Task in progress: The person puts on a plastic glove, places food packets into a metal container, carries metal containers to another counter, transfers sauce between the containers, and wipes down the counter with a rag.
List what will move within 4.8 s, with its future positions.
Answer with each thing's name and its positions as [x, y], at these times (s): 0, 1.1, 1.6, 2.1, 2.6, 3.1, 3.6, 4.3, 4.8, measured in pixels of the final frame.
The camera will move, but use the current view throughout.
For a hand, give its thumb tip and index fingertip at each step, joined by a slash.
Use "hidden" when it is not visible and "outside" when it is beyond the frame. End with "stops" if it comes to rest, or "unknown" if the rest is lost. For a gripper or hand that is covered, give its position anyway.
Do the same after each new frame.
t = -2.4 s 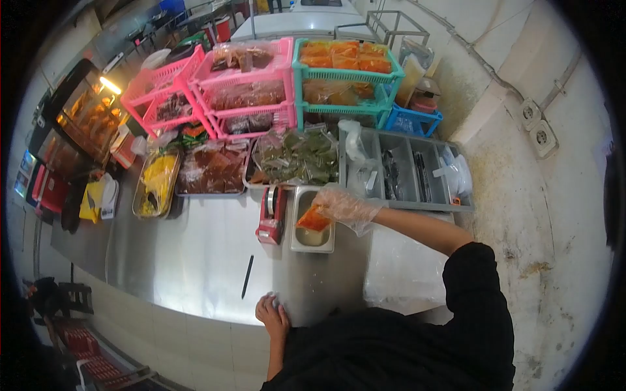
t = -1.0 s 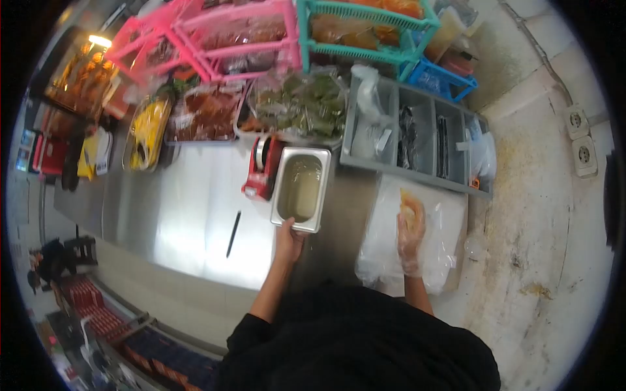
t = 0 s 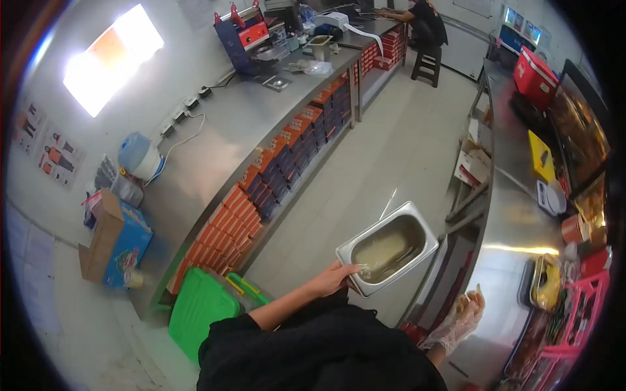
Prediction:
clean steel container: [387, 248] [359, 37] [331, 39] [319, 39] [315, 30] [315, 28] [315, 25] [312, 21] [315, 18]
left hand: [359, 265]/[363, 255] [355, 51]/[351, 52] [338, 41]/[331, 47] [328, 36]/[321, 43] [320, 31]/[312, 35] [316, 29]/[310, 33] [317, 27]/[313, 31] [322, 26]/[316, 28] [327, 27]/[318, 23]
right hand: [476, 300]/[481, 291] [412, 44]/[406, 45] [344, 31]/[342, 33] [325, 34]/[325, 35] [325, 34]/[325, 36] [326, 34]/[325, 36] stops

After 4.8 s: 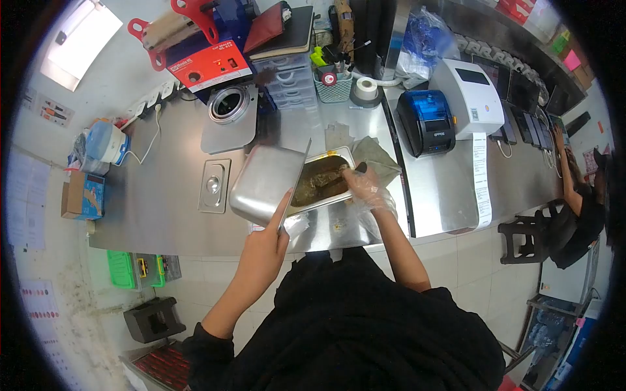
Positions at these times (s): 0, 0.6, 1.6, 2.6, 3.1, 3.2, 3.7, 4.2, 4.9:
clean steel container: [270, 186] [252, 220] hidden [207, 271] [182, 269] [184, 272] [194, 286] [206, 302] [228, 287]
sauce-stained steel container: [320, 181] [323, 179] [310, 238] [190, 274] [172, 271] [173, 272] [180, 277] [188, 283] [253, 310]
black ladle: [340, 176] [340, 183] [325, 234] [188, 259] [170, 256] [172, 257] [183, 266] [196, 276] [254, 316]
steel container lid: [214, 186] [214, 186] [214, 186] [214, 186] [214, 207] [214, 219] [219, 246] [259, 295] [247, 345]
left hand: [284, 234]/[285, 191] [233, 248]/[234, 232] [283, 257]/[288, 241] [176, 298]/[181, 287] [160, 291]/[165, 282] unknown
right hand: [343, 170]/[353, 170] [351, 171]/[357, 170] [338, 199]/[340, 189] [206, 210]/[211, 194] [203, 225]/[203, 200] [204, 238]/[200, 211] [217, 270]/[201, 248] [259, 332]/[260, 324] [240, 373]/[231, 368]

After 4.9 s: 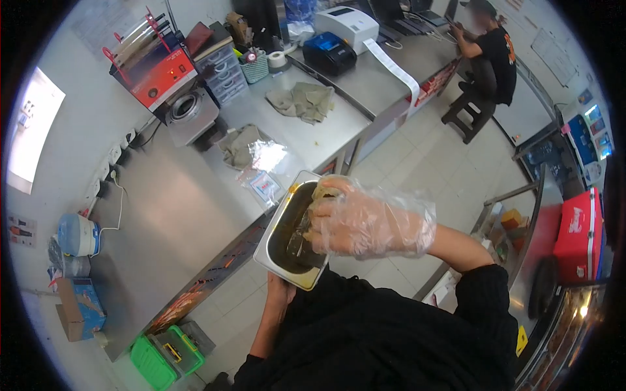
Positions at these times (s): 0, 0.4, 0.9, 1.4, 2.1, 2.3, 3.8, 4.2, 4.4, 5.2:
clean steel container: [259, 232] [267, 204] [243, 209] [266, 217] [282, 219] [284, 219] hidden hidden hidden hidden
sauce-stained steel container: [296, 233] [231, 205] [212, 221] [236, 232] [252, 239] [254, 241] outside hidden hidden hidden
black ladle: [301, 227] hidden hidden hidden hidden hidden outside hidden hidden hidden
steel container lid: [315, 227] [256, 214] [226, 228] [248, 237] [267, 243] [271, 244] outside hidden hidden hidden
grey-green rag: [302, 101] [302, 101] [317, 118] [273, 104] [301, 113] [299, 131] hidden hidden hidden hidden
grey rag: [242, 146] [242, 146] [242, 146] [242, 146] [242, 146] [242, 146] [252, 373] outside outside outside
left hand: [276, 259]/[282, 241] [218, 240]/[221, 227] [236, 249]/[228, 243] [271, 258]/[262, 255] [288, 266]/[278, 261] [291, 257]/[276, 260] outside unknown
right hand: [332, 242]/[319, 241] [317, 101]/[316, 82] [336, 131]/[326, 117] [284, 114]/[275, 97] [305, 124]/[299, 102] [312, 145]/[301, 121] [255, 384]/[250, 383] outside outside outside

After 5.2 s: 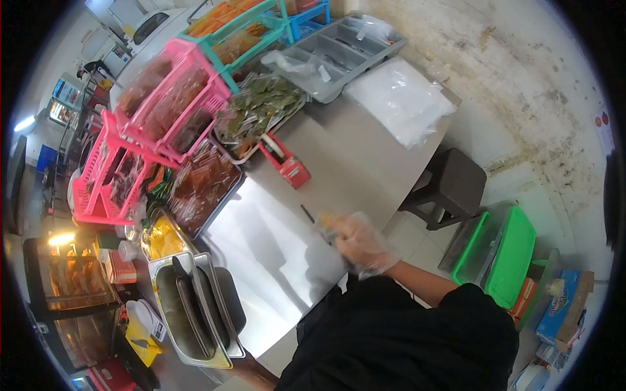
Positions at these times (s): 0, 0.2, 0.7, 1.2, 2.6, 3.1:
grey rag: [335, 233] [346, 196] [335, 130] [321, 138] outside hidden
right hand: [332, 243]/[322, 236] [350, 209]/[337, 193] [335, 135]/[335, 131] [323, 144]/[319, 141] outside outside

